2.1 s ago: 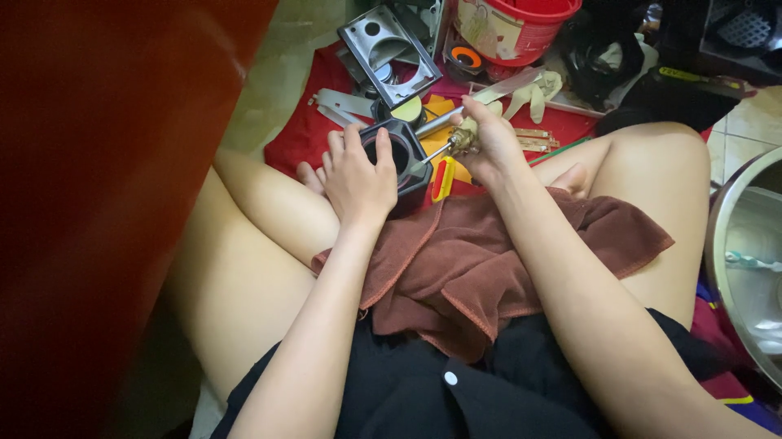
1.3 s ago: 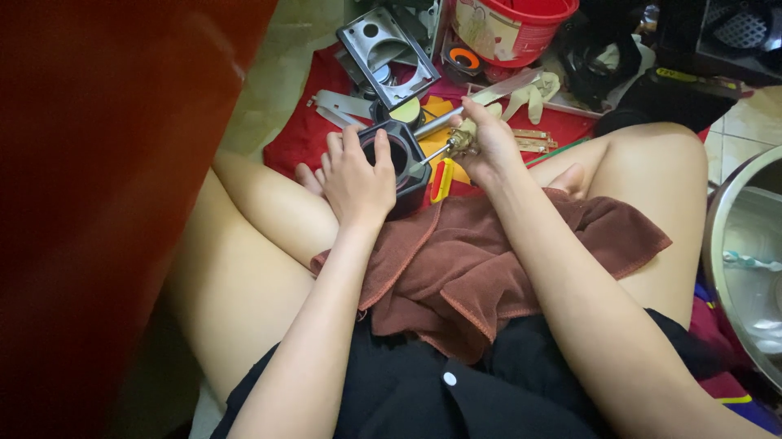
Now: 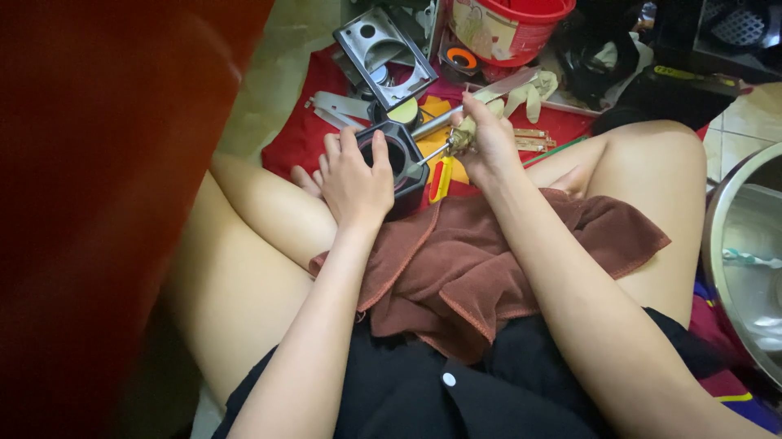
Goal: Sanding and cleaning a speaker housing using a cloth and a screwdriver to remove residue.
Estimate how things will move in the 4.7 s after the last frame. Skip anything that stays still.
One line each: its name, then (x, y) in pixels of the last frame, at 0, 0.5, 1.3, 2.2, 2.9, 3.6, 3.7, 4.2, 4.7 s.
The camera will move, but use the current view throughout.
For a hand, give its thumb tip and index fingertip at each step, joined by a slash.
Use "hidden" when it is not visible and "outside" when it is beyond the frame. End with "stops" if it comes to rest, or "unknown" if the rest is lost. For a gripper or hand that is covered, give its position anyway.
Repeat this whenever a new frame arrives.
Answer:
black octagonal speaker housing: (392, 163) (390, 165) (392, 163) (397, 167) (394, 150) (398, 149) stops
screwdriver with beige wrapped handle: (458, 140) (458, 140) (461, 141) (485, 137) (499, 135) (461, 145) (459, 146) (453, 153) (457, 152)
left hand: (379, 133)/(361, 133) (378, 133)/(360, 134) (381, 134)/(362, 136) (424, 145)/(363, 130) (428, 169)/(346, 127) (429, 193)/(354, 129) stops
right hand: (468, 90)/(471, 102) (467, 91)/(468, 106) (466, 94)/(468, 109) (522, 91)/(501, 111) (529, 94)/(515, 103) (477, 96)/(470, 118) (475, 99)/(465, 122) (474, 104)/(463, 131) (473, 104)/(465, 128)

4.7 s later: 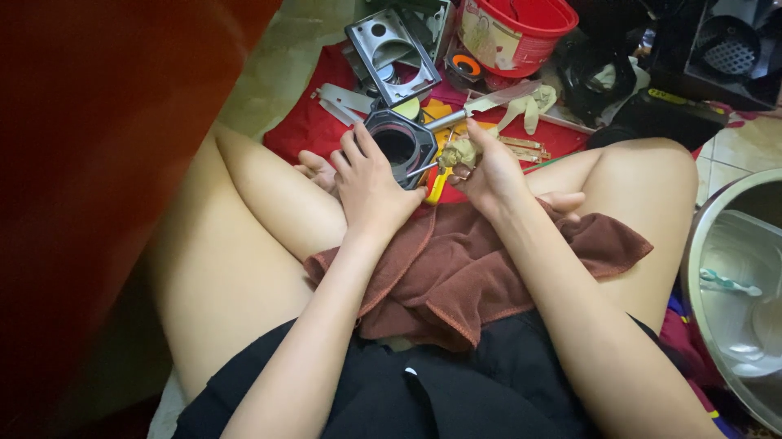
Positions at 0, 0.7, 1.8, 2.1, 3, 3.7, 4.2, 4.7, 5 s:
black octagonal speaker housing: (398, 148) (400, 149) (398, 149) (397, 148) (401, 150) (399, 158) (400, 157) (402, 167) (400, 146)
screwdriver with beige wrapped handle: (453, 156) (462, 156) (463, 161) (468, 157) (469, 160) (468, 160) (475, 161) (486, 164) (488, 151)
left hand: (419, 192)/(359, 125) (424, 196)/(363, 125) (424, 192)/(361, 124) (421, 193)/(361, 123) (438, 199)/(358, 120) (408, 148)/(371, 133) (408, 223)/(386, 101) (353, 193)/(408, 114) (395, 196)/(375, 110)
right hand: (472, 111)/(462, 134) (479, 115)/(473, 135) (489, 121)/(476, 142) (494, 117)/(485, 137) (481, 124)/(479, 135) (481, 123)/(478, 136) (497, 121)/(485, 135) (506, 125)/(492, 137) (513, 111)/(494, 126)

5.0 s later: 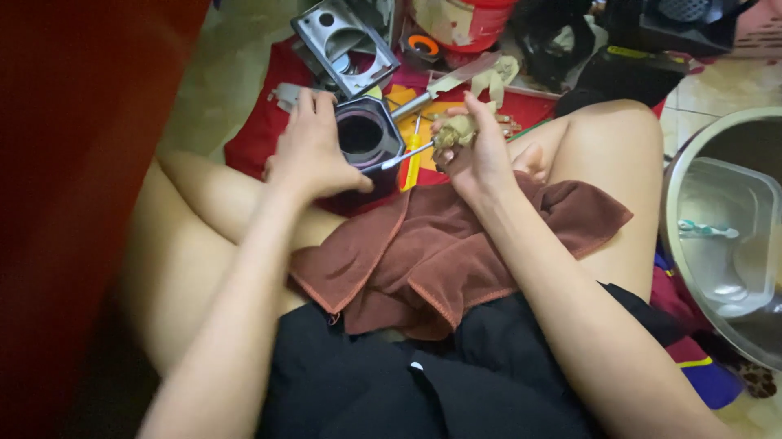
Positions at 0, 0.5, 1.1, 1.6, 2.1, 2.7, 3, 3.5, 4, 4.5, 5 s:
black octagonal speaker housing: (363, 140) (362, 151) (363, 145) (367, 151) (368, 152) (344, 158) stops
screwdriver with beige wrapped handle: (448, 135) (387, 145) (381, 148) (412, 133) (408, 122) (418, 133) (392, 153) (397, 167) stops
brown cloth: (435, 255) (435, 255) (435, 255) (435, 255) (435, 255) (435, 255) (435, 255) (437, 264) (384, 255) (391, 270) (395, 263)
translucent plastic ring with tabs: hidden hidden hidden (392, 132) (370, 135) (342, 118) (316, 106) (380, 173) (395, 206) (390, 204) (398, 179)
left hand: (365, 191)/(334, 106) (374, 207)/(316, 121) (386, 199)/(324, 107) (395, 168)/(373, 124) (398, 178)/(388, 163) (356, 145)/(347, 145) (307, 118)/(318, 129) (338, 160)/(356, 162) (368, 177)/(387, 182) (367, 170)/(385, 175) (362, 169)/(379, 165)
right hand: (470, 92)/(454, 109) (434, 104)/(425, 119) (443, 107)/(428, 126) (468, 106)/(451, 123) (458, 98)/(427, 105) (469, 112)/(455, 121) (431, 133)/(432, 133) (483, 238)/(479, 198) (443, 153)/(424, 147) (372, 191)/(394, 155) (435, 139)/(424, 155)

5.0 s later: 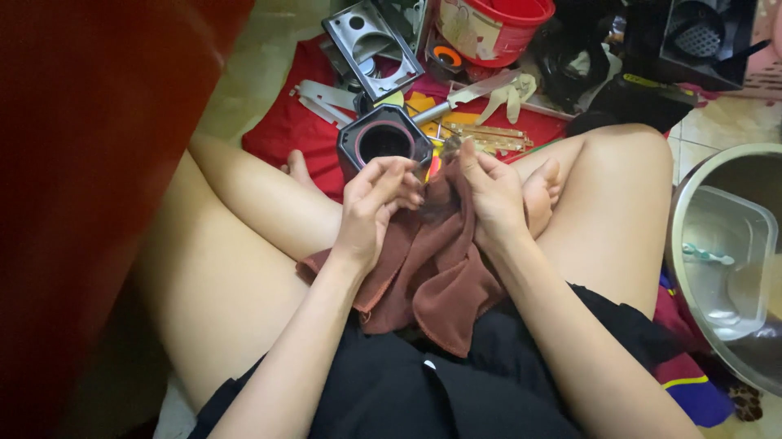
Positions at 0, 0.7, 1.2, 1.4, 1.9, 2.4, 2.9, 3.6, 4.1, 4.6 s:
brown cloth: (428, 262) (459, 265) (449, 278) (447, 284) (446, 280) (470, 252) (456, 271) (490, 236) (479, 246) (443, 263)
translucent plastic ring with tabs: (430, 178) (353, 180) hidden hidden hidden hidden hidden (429, 203) (418, 180) (426, 177)
left hand: (396, 166)/(410, 163) (319, 136)/(364, 141) (406, 191)/(424, 170) (383, 197)/(423, 177) (365, 184)/(401, 172) (434, 173)/(472, 180) (444, 195)/(447, 193) (461, 182)/(467, 199) (398, 163)/(417, 171) (409, 148)/(411, 103)
right hand: (467, 142)/(452, 157) (499, 131)/(489, 176) (383, 213)/(392, 154) (370, 226)/(373, 180) (388, 203)/(390, 178) (481, 144)/(488, 131) (426, 180)/(431, 160) (528, 111)/(510, 121) (530, 126)/(512, 166) (474, 137)/(421, 149)

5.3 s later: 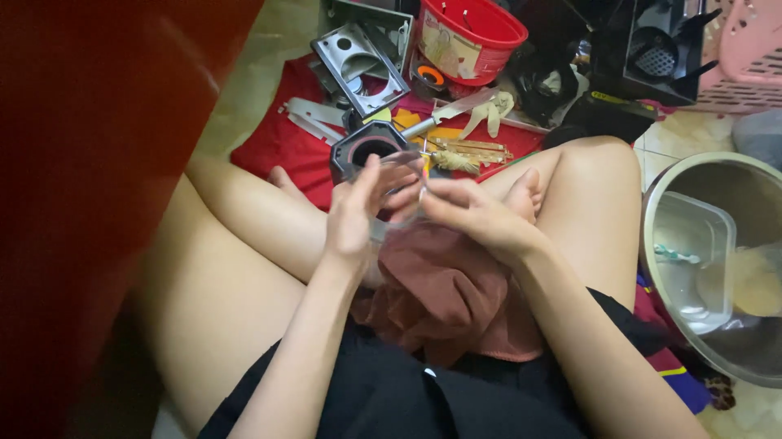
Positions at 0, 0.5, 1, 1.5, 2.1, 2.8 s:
black octagonal speaker housing: (368, 151) (368, 151) (368, 151) (368, 151) (368, 151) (377, 176)
screwdriver with beige wrapped handle: (450, 160) (450, 160) (450, 160) (445, 166) (448, 163) (437, 184)
translucent plastic ring with tabs: (393, 193) (528, 158) hidden hidden hidden hidden
left hand: (367, 150)/(401, 162) (295, 152)/(331, 143) (315, 156)/(341, 150) (340, 168)/(350, 160) (356, 204)/(326, 157) (381, 236)/(340, 157)
right hand: (423, 194)/(392, 200) (532, 130)/(526, 132) (497, 120)/(499, 123) (454, 187)/(455, 163) (433, 185)/(431, 187) (445, 201)/(435, 201)

